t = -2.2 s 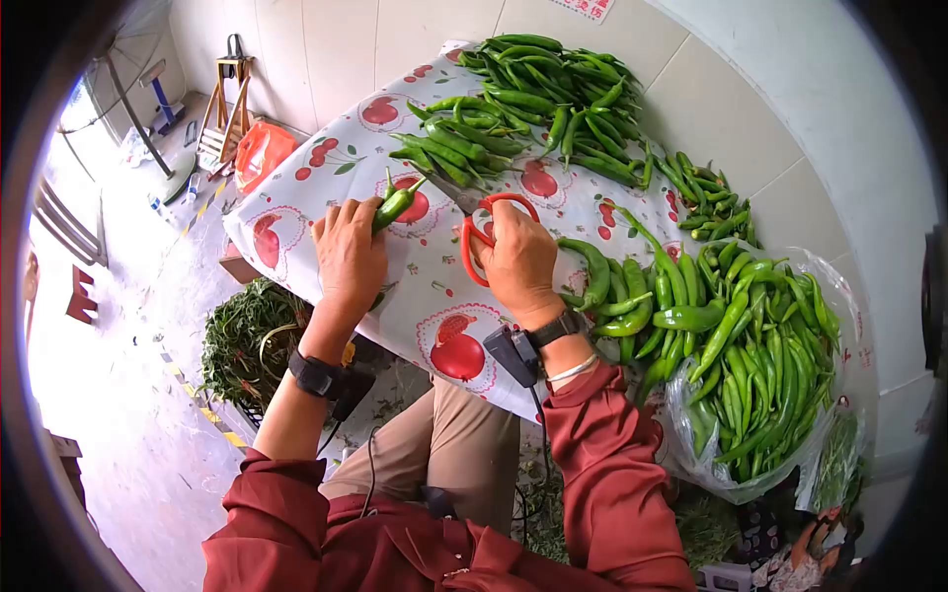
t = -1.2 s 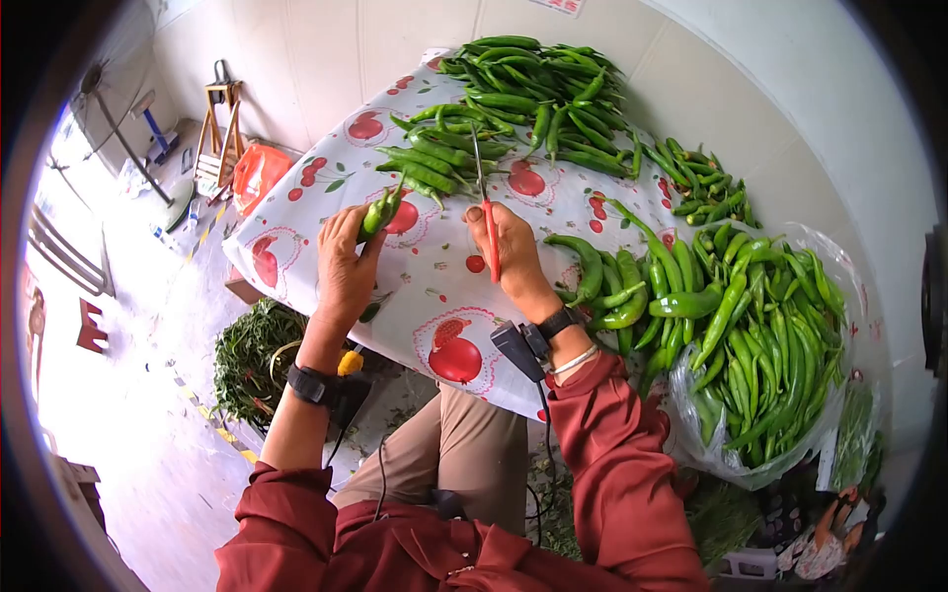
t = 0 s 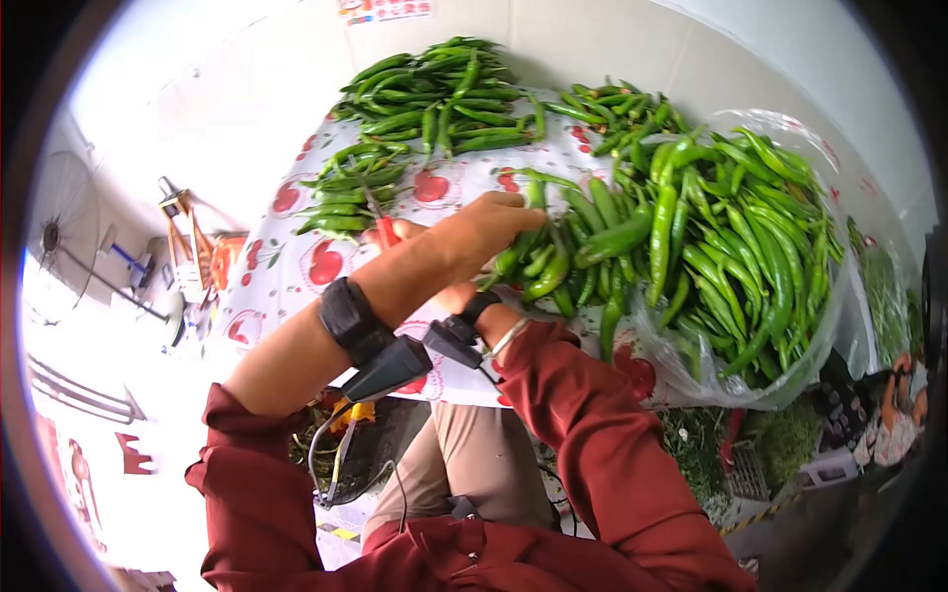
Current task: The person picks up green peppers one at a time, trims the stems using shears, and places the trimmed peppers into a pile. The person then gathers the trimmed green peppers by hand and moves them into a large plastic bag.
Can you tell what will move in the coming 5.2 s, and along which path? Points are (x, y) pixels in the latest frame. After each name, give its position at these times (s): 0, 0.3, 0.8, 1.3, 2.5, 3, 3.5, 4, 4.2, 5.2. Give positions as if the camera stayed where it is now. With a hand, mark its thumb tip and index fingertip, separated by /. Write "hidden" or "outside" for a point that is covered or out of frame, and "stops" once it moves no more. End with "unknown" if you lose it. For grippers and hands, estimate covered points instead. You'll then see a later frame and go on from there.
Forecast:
red-handled scissors: (382, 221) (395, 212) (397, 210) (396, 209) (367, 243) (367, 243) (366, 242) (365, 244) (365, 246) (361, 254)
bunch of green peppers: hidden hidden (345, 227) (345, 240) (310, 262) (318, 262) (322, 263) (298, 261) stops
left hand: (538, 231)/(538, 226) (360, 190)/(378, 173) (324, 236)/(336, 201) (334, 262)/(327, 231) (316, 274)/(309, 260) (324, 278)/(318, 260) (328, 279)/(318, 258) (307, 273)/(300, 261) stops
right hand: (374, 247)/(364, 245) (381, 219)/(385, 241) (381, 215)/(397, 246) (380, 219)/(388, 242) (355, 268)/(378, 251) (360, 262)/(381, 248) (354, 265)/(377, 250) (357, 264)/(382, 251) (357, 269)/(379, 249) (357, 275)/(372, 272)

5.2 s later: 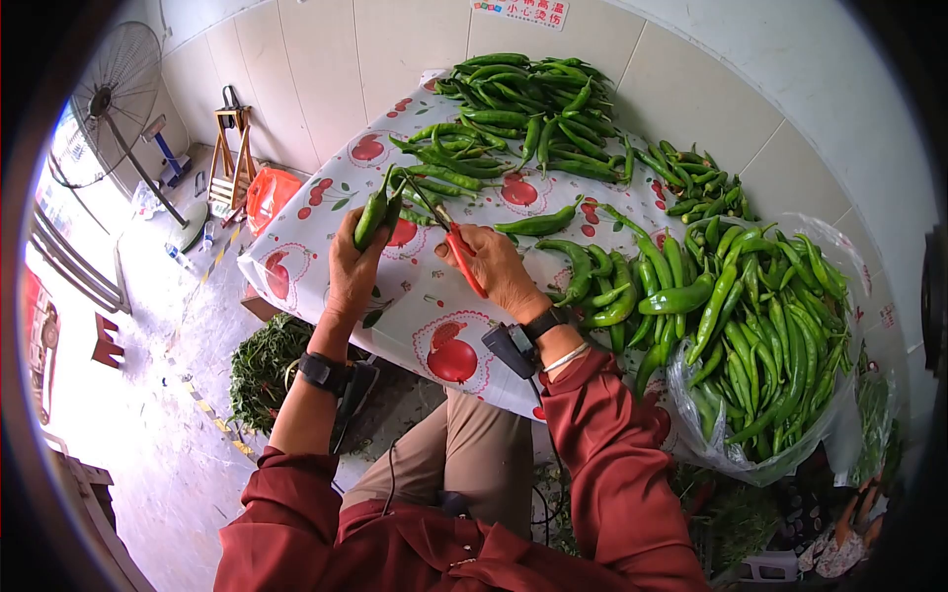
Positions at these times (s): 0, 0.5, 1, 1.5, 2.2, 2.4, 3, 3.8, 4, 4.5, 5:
left hand: (385, 229)/(377, 211) (384, 229)/(376, 210) (383, 230)/(374, 209) (364, 234)/(356, 202) (369, 237)/(365, 202) (370, 237)/(369, 202) (370, 236)/(367, 200) (365, 243)/(367, 201) (366, 244)/(371, 202) (367, 246)/(373, 203) (360, 229)/(354, 201)
right hand: (440, 250)/(451, 252) (444, 249)/(451, 258) (446, 240)/(463, 250) (443, 245)/(464, 238) (443, 250)/(456, 256) (442, 249)/(457, 258) (444, 248)/(457, 257) (442, 248)/(472, 234) (446, 248)/(472, 234) (448, 248)/(471, 238) (452, 237)/(471, 242)

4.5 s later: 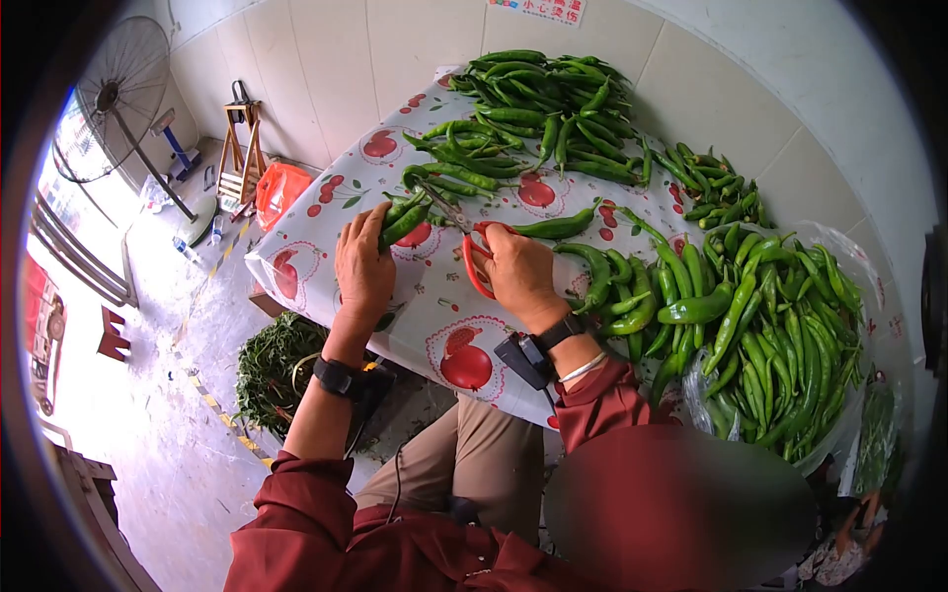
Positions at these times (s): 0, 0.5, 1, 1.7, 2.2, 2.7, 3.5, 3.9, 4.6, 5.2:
red-handled scissors: (467, 232) (468, 227) (469, 229) (471, 232) (499, 218) (515, 207) (499, 212) (468, 235) (455, 249) (451, 249)
bunch of green peppers: (401, 221) (374, 212) (558, 220) (747, 315) (759, 328) stops
bunch of small green peppers: hidden hidden hidden hidden hidden (436, 208) (404, 214) (378, 214) (382, 224) (378, 224)
left hand: (379, 246)/(386, 202) (372, 229)/(366, 199) (582, 236)/(590, 231) (770, 311)/(763, 296) (574, 150)/(577, 126) (412, 213)/(446, 180) (417, 226)/(401, 228) (391, 222)/(368, 221) (393, 231)/(378, 210) (391, 226)/(374, 206)
right hand: (463, 251)/(487, 241) (468, 240)/(488, 245) (485, 238)/(474, 234) (465, 251)/(469, 236) (493, 222)/(498, 233) (500, 214)/(501, 236) (483, 225)/(496, 236) (451, 261)/(479, 244) (448, 268)/(461, 265) (448, 275)/(454, 269)

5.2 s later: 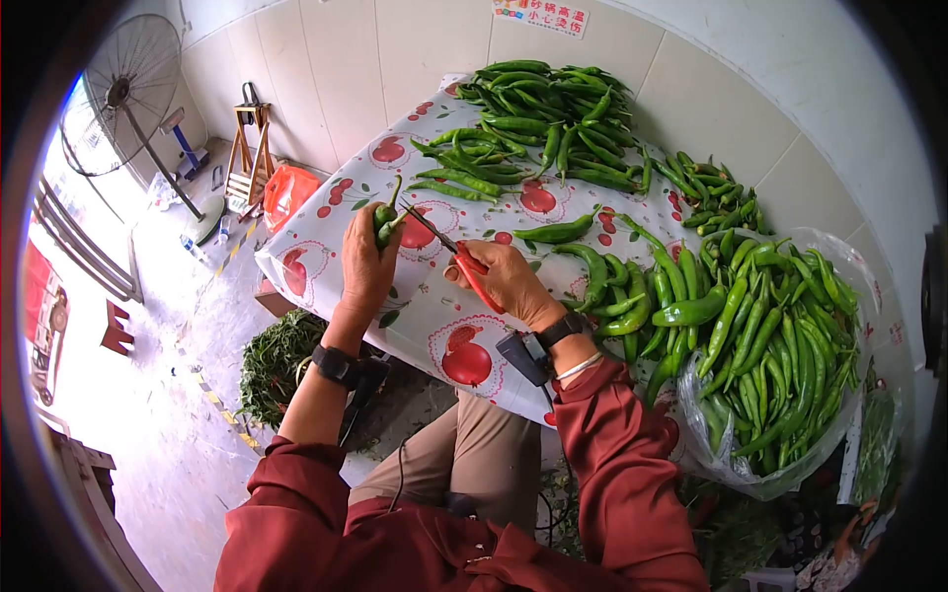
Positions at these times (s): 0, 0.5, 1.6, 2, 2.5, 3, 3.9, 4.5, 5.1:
red-handled scissors: (455, 250) (455, 253) (473, 229) (472, 230) (469, 235) (470, 237) (463, 270) (469, 254) (475, 238)
bunch of small green peppers: (385, 225) (387, 225) (391, 227) (395, 231) (395, 231) (395, 232) (577, 216) (624, 248) (624, 248)
green pepper: (557, 231) (557, 231) (557, 231) (557, 231) (557, 231) (557, 231) (557, 231) (574, 223) (479, 170)
right hand: (451, 275)/(457, 269) (453, 274)/(457, 273) (461, 251)/(491, 231) (467, 251)/(490, 236) (467, 254)/(491, 247) (465, 251)/(488, 254) (464, 254)/(473, 240) (473, 281)/(481, 269) (470, 251)/(489, 252)

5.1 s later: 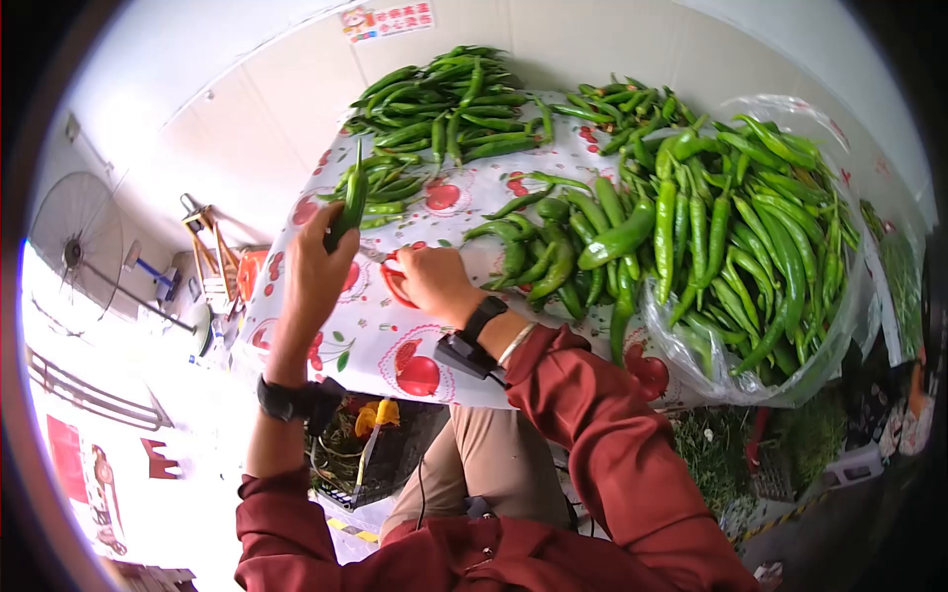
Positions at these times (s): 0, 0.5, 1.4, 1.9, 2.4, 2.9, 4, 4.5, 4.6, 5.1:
red-handled scissors: (385, 260) (382, 259) (380, 262) (379, 263) (395, 289) hidden (393, 238) stops
green pepper: (350, 204) (335, 289) (339, 291) (335, 292) (383, 235) (531, 235) stops
handful of green peppers: hidden hidden hidden hidden hidden (354, 207) (378, 198) (366, 259) (360, 271) (348, 276)
left hand: (350, 231)/(343, 206) (333, 317)/(320, 294) (338, 320)/(321, 294) (335, 319)/(320, 295) (378, 242)/(397, 233) (436, 236)/(456, 197) (365, 227)/(370, 188) (346, 288)/(348, 241) (341, 310)/(340, 256) (354, 301)/(335, 251)
right hand: (385, 274)/(405, 267) (379, 282)/(406, 267) (382, 281)/(401, 264) (378, 279)/(403, 274) (394, 278)/(402, 272) (390, 275)/(404, 267) (391, 255)/(409, 254) stops

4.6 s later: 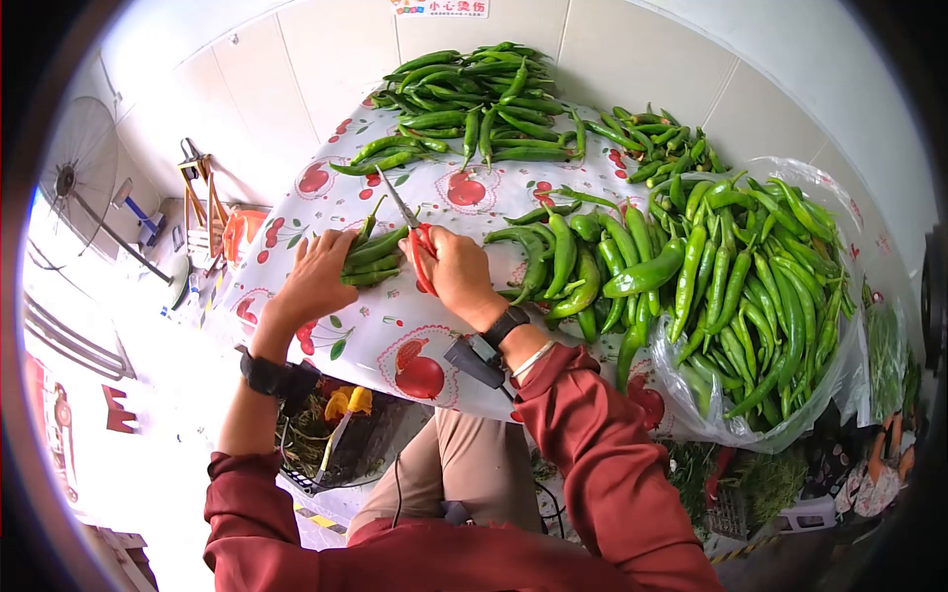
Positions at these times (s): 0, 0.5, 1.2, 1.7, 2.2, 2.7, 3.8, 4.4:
handful of green peppers: (373, 256) (363, 260) (368, 259) (359, 258) (354, 262) (366, 265) (365, 266) (356, 273)
slender green pepper: hidden hidden hidden hidden hidden (373, 244) (368, 247) (329, 219)
left hand: (343, 293)/(351, 235) (360, 287)/(350, 230) (362, 293)/(360, 277) (363, 302)/(360, 287) (366, 299)/(365, 279) (353, 272)/(355, 251) (347, 274)/(342, 262) (297, 250)/(298, 240)

